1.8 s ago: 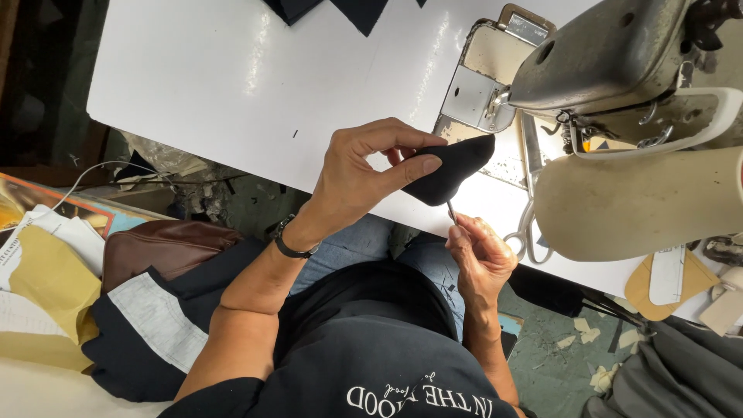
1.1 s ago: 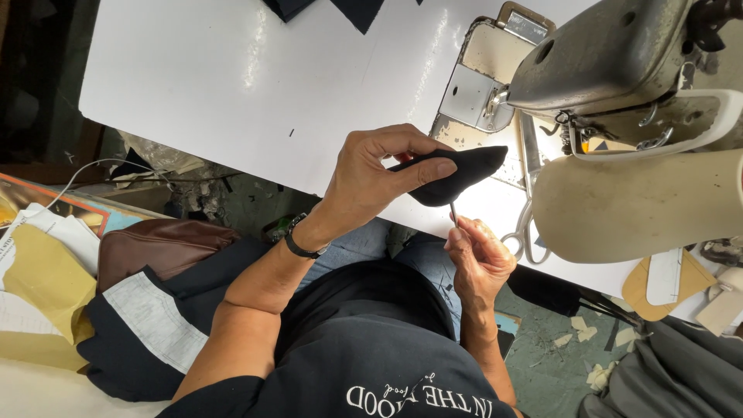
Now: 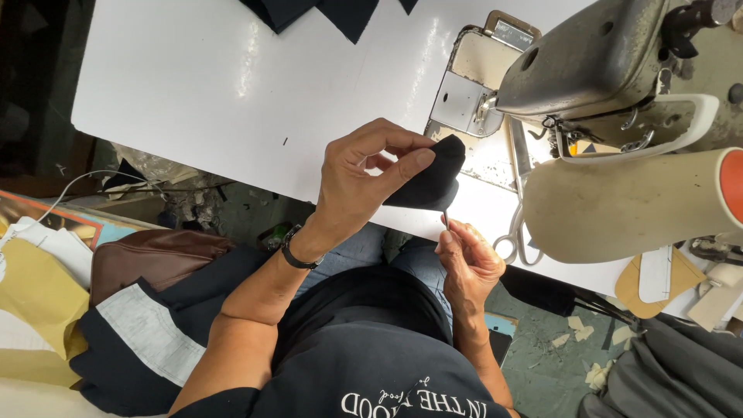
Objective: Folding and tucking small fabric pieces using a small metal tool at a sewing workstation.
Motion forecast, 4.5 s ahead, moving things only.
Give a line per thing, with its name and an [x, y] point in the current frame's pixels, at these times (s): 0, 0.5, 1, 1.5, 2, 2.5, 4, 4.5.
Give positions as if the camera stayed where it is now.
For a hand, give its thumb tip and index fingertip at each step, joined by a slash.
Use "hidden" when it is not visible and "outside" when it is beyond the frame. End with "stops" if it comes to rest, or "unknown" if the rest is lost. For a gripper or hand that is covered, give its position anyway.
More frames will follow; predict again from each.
small black fabric piece: [432, 178] [435, 190] [431, 187] [430, 190] [431, 197] [433, 194] [440, 201] [444, 205]
left hand: [433, 157]/[433, 143] [437, 174]/[436, 143] [432, 156]/[436, 140] [432, 146]/[432, 147] [438, 156]/[434, 160] [449, 158]/[440, 154] [463, 178]/[460, 162] [458, 183]/[458, 175]

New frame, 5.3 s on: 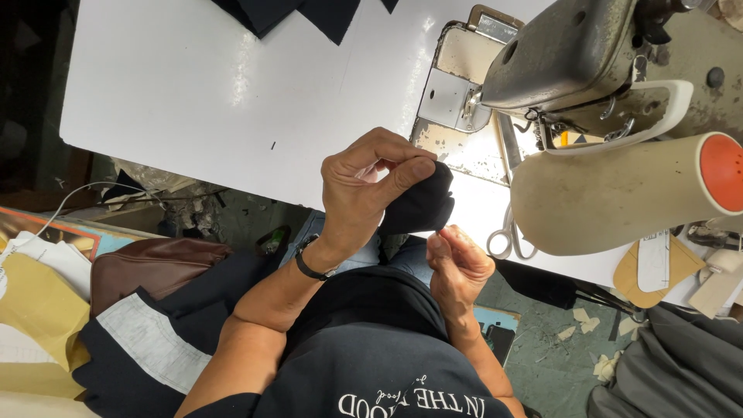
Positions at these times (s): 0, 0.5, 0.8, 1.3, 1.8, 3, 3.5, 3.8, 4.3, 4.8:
small black fabric piece: [423, 201] [419, 200] [408, 180] [394, 184] [377, 176] [404, 158] [389, 163] [374, 148] [384, 157] [373, 164]
thin pointed metal tool: [438, 232] [433, 233] [433, 228] [469, 230] [435, 175] [472, 169] [447, 161] [456, 165] [444, 160] [418, 178]
left hand: [435, 164]/[432, 157] [424, 162]/[423, 155] [412, 139]/[412, 130] [410, 150]/[411, 142] [405, 155]/[417, 151] [394, 173]/[404, 173] [383, 176]/[391, 181] [372, 158]/[379, 167] [374, 174]/[386, 178] [372, 182]/[378, 188]
right hand: [431, 240]/[441, 226] [429, 242]/[436, 230] [430, 239]/[438, 229] [441, 224]/[437, 220] [400, 180]/[405, 173] [418, 175]/[421, 173] [399, 179]/[406, 178] [412, 168]/[413, 166] [399, 176]/[403, 175] [395, 182]/[395, 180]

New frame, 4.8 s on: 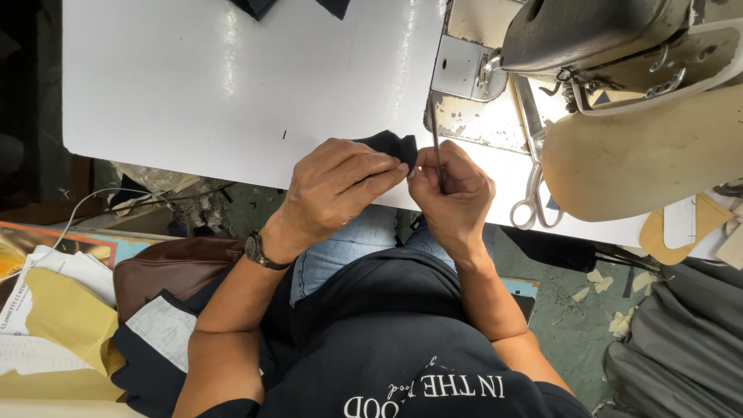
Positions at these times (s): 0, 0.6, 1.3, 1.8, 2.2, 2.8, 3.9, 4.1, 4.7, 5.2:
small black fabric piece: [392, 147] [408, 141] [391, 133] [392, 156] [407, 159] [364, 145] [373, 156] [369, 143] [356, 150] [361, 152]
thin pointed metal tool: [438, 157] [477, 147] [442, 168] [474, 151] [469, 144] [451, 161] [409, 194] [425, 240] [414, 183] [404, 186]
left hand: [398, 166]/[403, 172] [393, 152]/[403, 151] [406, 152]/[412, 152] [388, 136]/[396, 139] [413, 153]/[411, 152] [373, 113]/[372, 81] [388, 129]/[383, 115] [364, 110]/[364, 100] [349, 107]/[353, 103] [366, 125]/[361, 117]
right hand: [413, 163]/[414, 161] [424, 164]/[426, 161] [424, 152]/[425, 158] [422, 155]/[429, 154] [423, 156]/[426, 159] [455, 177]/[444, 147] [411, 200]/[393, 189] [442, 198]/[429, 197] [414, 194]/[408, 168] [402, 191]/[392, 174]

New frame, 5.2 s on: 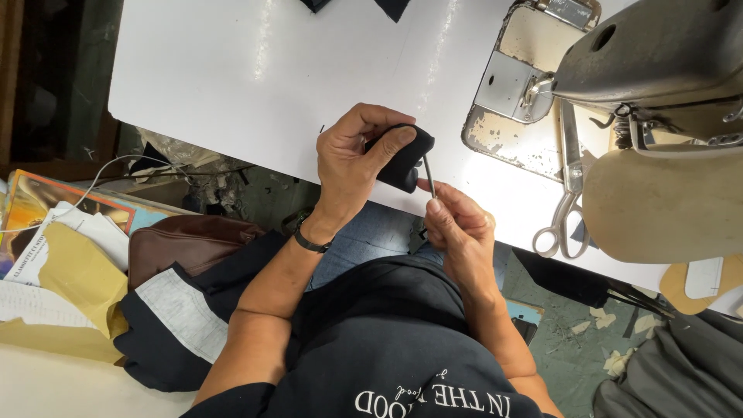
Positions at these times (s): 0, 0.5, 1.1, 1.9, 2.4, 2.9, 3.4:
small black fabric piece: [402, 157] [382, 143] [399, 147] [420, 177] [395, 147] [391, 154] [388, 163]
thin pointed metal tool: [434, 195] [441, 192] [449, 187] [444, 195] [445, 205] [466, 177] [472, 178]
left hand: [411, 130]/[408, 122] [363, 99]/[366, 91] [394, 107]/[392, 101] [441, 148]/[433, 136] [391, 112]/[388, 105] [408, 112]/[402, 103] [422, 130]/[416, 114]
right hand: [432, 200]/[423, 182] [466, 209]/[462, 181] [444, 196]/[446, 168] [446, 205]/[438, 192] [440, 211]/[444, 198] [461, 181]/[458, 162] [478, 183]/[466, 172]

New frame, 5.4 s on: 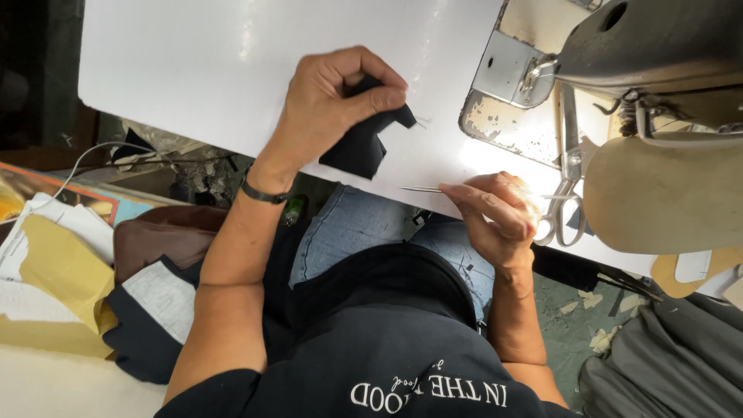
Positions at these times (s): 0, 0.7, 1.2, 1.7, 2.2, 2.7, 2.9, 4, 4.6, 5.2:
small black fabric piece: [365, 134] [425, 161] [423, 164] [399, 153] [398, 162] [415, 169] [399, 168] [421, 171] [422, 181] [406, 152]
thin pointed metal tool: [476, 193] [489, 166] [483, 175] [500, 181] [483, 180] [474, 184] [529, 175] [471, 189] [473, 192] [523, 185]
left hand: [407, 97]/[402, 89] [454, 157]/[455, 134] [454, 159]/[453, 145] [429, 127]/[424, 115] [437, 140]/[431, 115] [443, 158]/[438, 139] [426, 152]/[421, 132] [455, 173]/[452, 143] [448, 168]/[446, 153] [408, 123]/[406, 112]
right hand: [451, 189]/[450, 186] [446, 163]/[460, 156] [464, 168]/[461, 156] [491, 178]/[489, 167] [479, 178]/[476, 170] [476, 182]/[478, 175] [527, 177]/[531, 171] [461, 182]/[467, 177] [460, 186]/[469, 184] [523, 187]/[523, 190]

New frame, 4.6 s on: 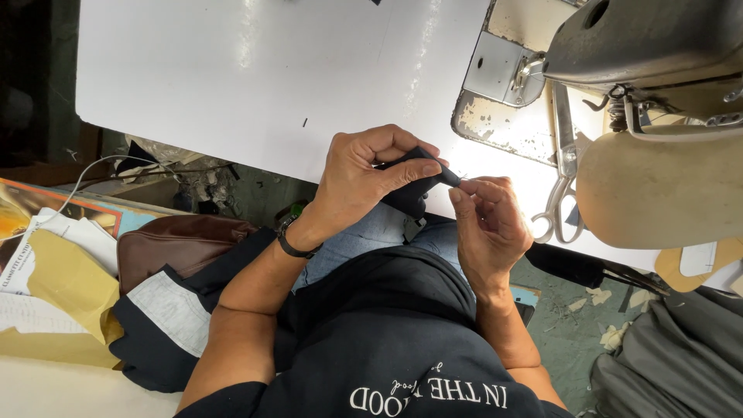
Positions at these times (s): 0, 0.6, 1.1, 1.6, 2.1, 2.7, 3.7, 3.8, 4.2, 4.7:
small black fabric piece: [413, 183] [396, 155] [428, 156] [427, 155] [420, 139] [441, 185] [415, 192] [414, 194] [423, 187] [405, 174]
thin pointed metal tool: [467, 192] [517, 182] [486, 171] [496, 174] [475, 175] [487, 180] [459, 193] [460, 193] [470, 197] [479, 200]
left hand: [438, 169]/[435, 154] [396, 125]/[394, 115] [422, 135]/[425, 94] [426, 162]/[408, 95] [408, 142]/[419, 122] [440, 205]/[446, 188] [431, 182]/[431, 157] [434, 183]/[434, 159] [430, 174]/[438, 151] [399, 136]/[404, 128]
right hand: [454, 186]/[462, 183] [516, 184]/[517, 187] [455, 182]/[477, 176] [452, 180]/[482, 182] [435, 185]/[460, 172] [475, 185]/[474, 173] [459, 187]/[458, 185] [457, 187]/[458, 186] [456, 186]/[460, 186] [462, 190]/[470, 191]

